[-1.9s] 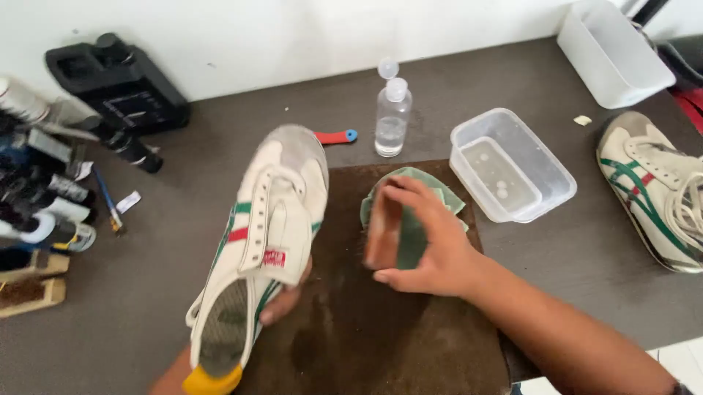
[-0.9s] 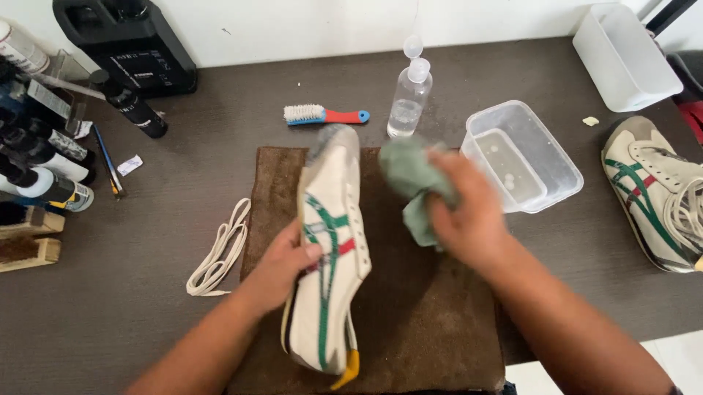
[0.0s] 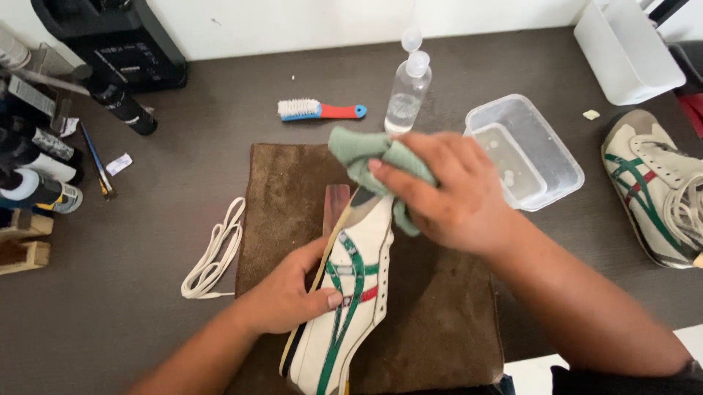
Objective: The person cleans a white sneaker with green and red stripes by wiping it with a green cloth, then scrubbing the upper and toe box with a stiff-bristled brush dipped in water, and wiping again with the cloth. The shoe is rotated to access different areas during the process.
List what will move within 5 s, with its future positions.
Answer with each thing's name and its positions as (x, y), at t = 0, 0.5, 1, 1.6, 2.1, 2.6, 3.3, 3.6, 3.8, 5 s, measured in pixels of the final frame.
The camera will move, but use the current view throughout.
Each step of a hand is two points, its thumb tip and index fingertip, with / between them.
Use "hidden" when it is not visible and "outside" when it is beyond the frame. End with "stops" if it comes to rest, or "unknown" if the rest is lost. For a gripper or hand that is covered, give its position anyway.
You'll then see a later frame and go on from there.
unlaced white sneaker with green and red stripes: (343, 287) (349, 283) (347, 300) (345, 295) (323, 278) (316, 263) (326, 262) (320, 270) (327, 270) (273, 237)
green cloth: (379, 170) (450, 167) (373, 204) (366, 193) (360, 201) (372, 203) (489, 110) (356, 190) (359, 189) (397, 207)
left hand: (343, 295)/(358, 247) (333, 302)/(358, 273) (337, 315)/(358, 291) (335, 314)/(353, 262) (312, 316)/(340, 288) (287, 300)/(344, 268) (281, 278)/(346, 259) (282, 258)/(350, 300) (295, 272)/(359, 293) (246, 222)/(258, 211)
right hand: (387, 171)/(376, 163) (493, 195)/(481, 149) (367, 199)/(375, 184) (393, 174)/(374, 150) (366, 211)/(351, 193) (364, 218)/(358, 140) (450, 106)/(433, 69) (380, 231)/(368, 178) (367, 193)/(343, 168) (381, 220)/(390, 171)

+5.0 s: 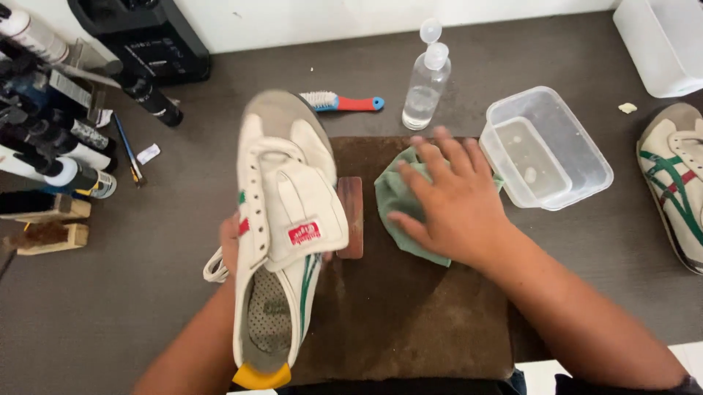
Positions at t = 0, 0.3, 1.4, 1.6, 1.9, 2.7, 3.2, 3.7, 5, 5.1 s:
unlaced white sneaker with green and red stripes: (286, 228) (266, 209) (358, 256) (376, 261) (388, 246) (379, 239) (386, 240) (389, 234) (387, 225) (379, 225)
green cloth: (409, 203) (441, 186) stops
wooden brush with dark bristles: (350, 217) (350, 217) (500, 233) (503, 226) (508, 238) (536, 185) (501, 195) (472, 201) (526, 197) (548, 191)
left hand: (260, 213)/(272, 203) (235, 200)/(253, 194) (346, 250)/(376, 216) (384, 254)/(398, 212) (383, 242)/(390, 207) (372, 259)/(347, 248) (389, 273)/(382, 232) (363, 238)/(391, 228) (396, 235)/(392, 242) (386, 232)/(374, 252)
right hand: (392, 214)/(403, 166) (354, 287)/(348, 215) (567, 210)/(524, 209) (576, 206)/(520, 208) (584, 217)/(532, 211) (606, 222)/(578, 185) (566, 220)/(530, 179) (524, 225)/(494, 187) (521, 237)/(540, 196) (538, 234)/(565, 196)

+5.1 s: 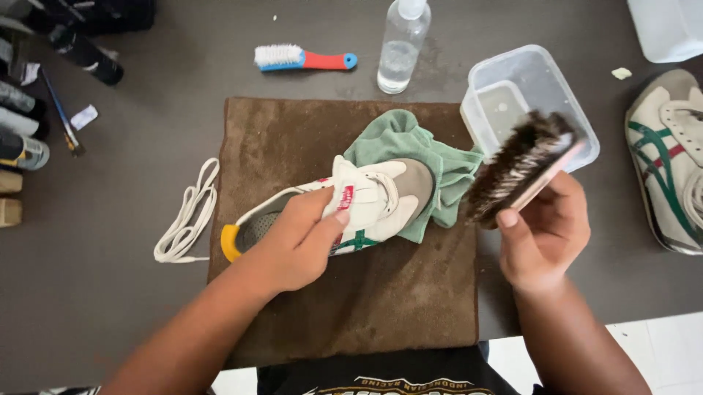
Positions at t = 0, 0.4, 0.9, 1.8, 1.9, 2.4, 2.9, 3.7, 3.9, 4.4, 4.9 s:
unlaced white sneaker with green and red stripes: (338, 204) (342, 208) (349, 215) (357, 212) (357, 211) (352, 213) (354, 207) (358, 205) stops
wooden brush with dark bristles: (524, 168) (607, 109) (511, 110) (508, 106) (514, 102) (596, 98) (573, 117) stops
left hand: (345, 213)/(333, 234) (353, 211)/(360, 215) (355, 215)/(365, 218) (363, 219)/(377, 202) (363, 215)/(378, 204) (354, 212)/(376, 199) (359, 211)/(381, 198) (369, 212)/(393, 193) (371, 214)/(394, 192) stops
right hand: (510, 215)/(542, 174) (587, 156)/(616, 114) (524, 139)/(526, 110) (515, 135)/(534, 128) (517, 135)/(533, 114) (570, 128)/(622, 99) (565, 135)/(608, 102) (566, 136)/(607, 101) (565, 136)/(606, 102) (562, 135)/(605, 102) (561, 138)/(599, 106)

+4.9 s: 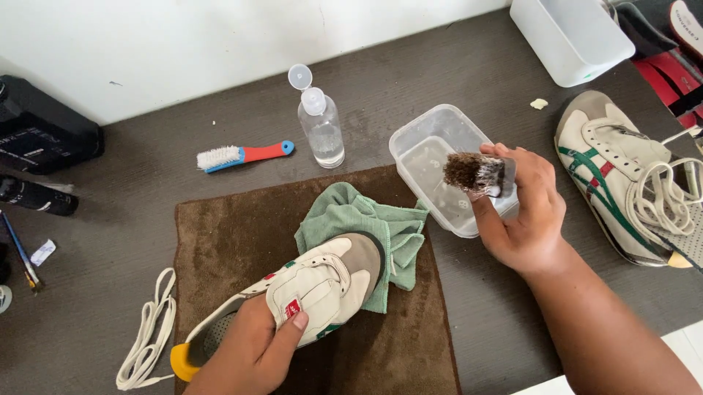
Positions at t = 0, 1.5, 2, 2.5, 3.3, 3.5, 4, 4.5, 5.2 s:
right hand: (478, 189)/(497, 158) (474, 191)/(495, 162) (475, 191)/(492, 162) (475, 191)/(492, 164) (472, 191)/(493, 164) (474, 192)/(493, 163) (475, 192)/(494, 164) (475, 191)/(501, 158) (484, 194)/(518, 155)

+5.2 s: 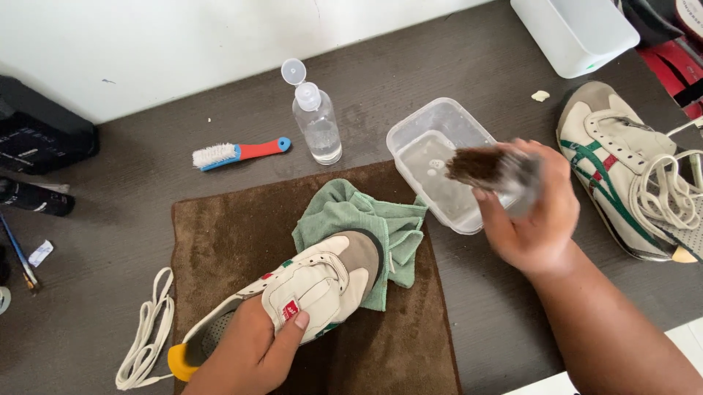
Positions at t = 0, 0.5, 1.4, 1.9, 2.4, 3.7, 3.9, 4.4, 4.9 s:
wooden brush with dark bristles: (492, 170) (506, 175) (486, 160) (488, 157) (474, 163) (520, 148) (531, 158) (491, 155) (480, 164)
left hand: (307, 314)/(329, 277) (306, 311)/(327, 282) (306, 311)/(327, 287) (308, 311)/(333, 276) (307, 313)/(331, 278) (309, 323)/(318, 287) (307, 322)/(324, 288) (283, 294)/(309, 273) (288, 300)/(312, 271)
right hand: (484, 189)/(519, 149) (486, 192)/(548, 150) (481, 182)/(508, 154) (485, 181)/(512, 148) (469, 186)/(499, 157) (502, 174)/(542, 151) (510, 183)/(569, 141) (474, 184)/(509, 153) (470, 188)/(496, 154)

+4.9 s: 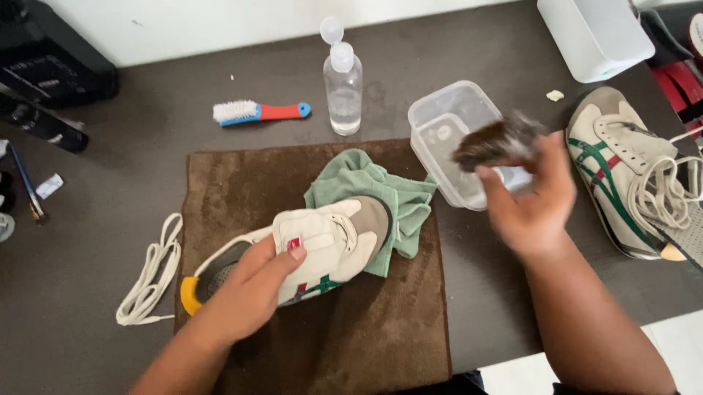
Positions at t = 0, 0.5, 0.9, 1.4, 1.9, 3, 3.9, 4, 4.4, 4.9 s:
unlaced white sneaker with green and red stripes: (297, 252) (295, 254) (297, 255) (298, 255) (278, 263) (294, 262) (293, 268) (295, 269) (296, 267) (287, 266)
wooden brush with dark bristles: (498, 144) (491, 148) (481, 152) (486, 145) (343, 254) (352, 231) (350, 273) (356, 240) (358, 219) (341, 277)
left hand: (303, 248)/(325, 228) (285, 272)/(292, 239) (289, 268)/(305, 244) (290, 267)/(308, 239) (285, 258)/(304, 272) (298, 281)/(314, 271) (293, 272)/(310, 261) (299, 278)/(315, 265) (296, 286)/(308, 271) (295, 280)/(312, 258)
right hand: (484, 166)/(515, 134) (485, 176)/(521, 147) (475, 178)/(511, 148) (481, 172)/(509, 140) (364, 266)/(347, 260) (354, 290)/(343, 202) (355, 337)/(337, 257) (352, 307)/(346, 219) (351, 277)/(359, 195) (343, 330)/(332, 262)

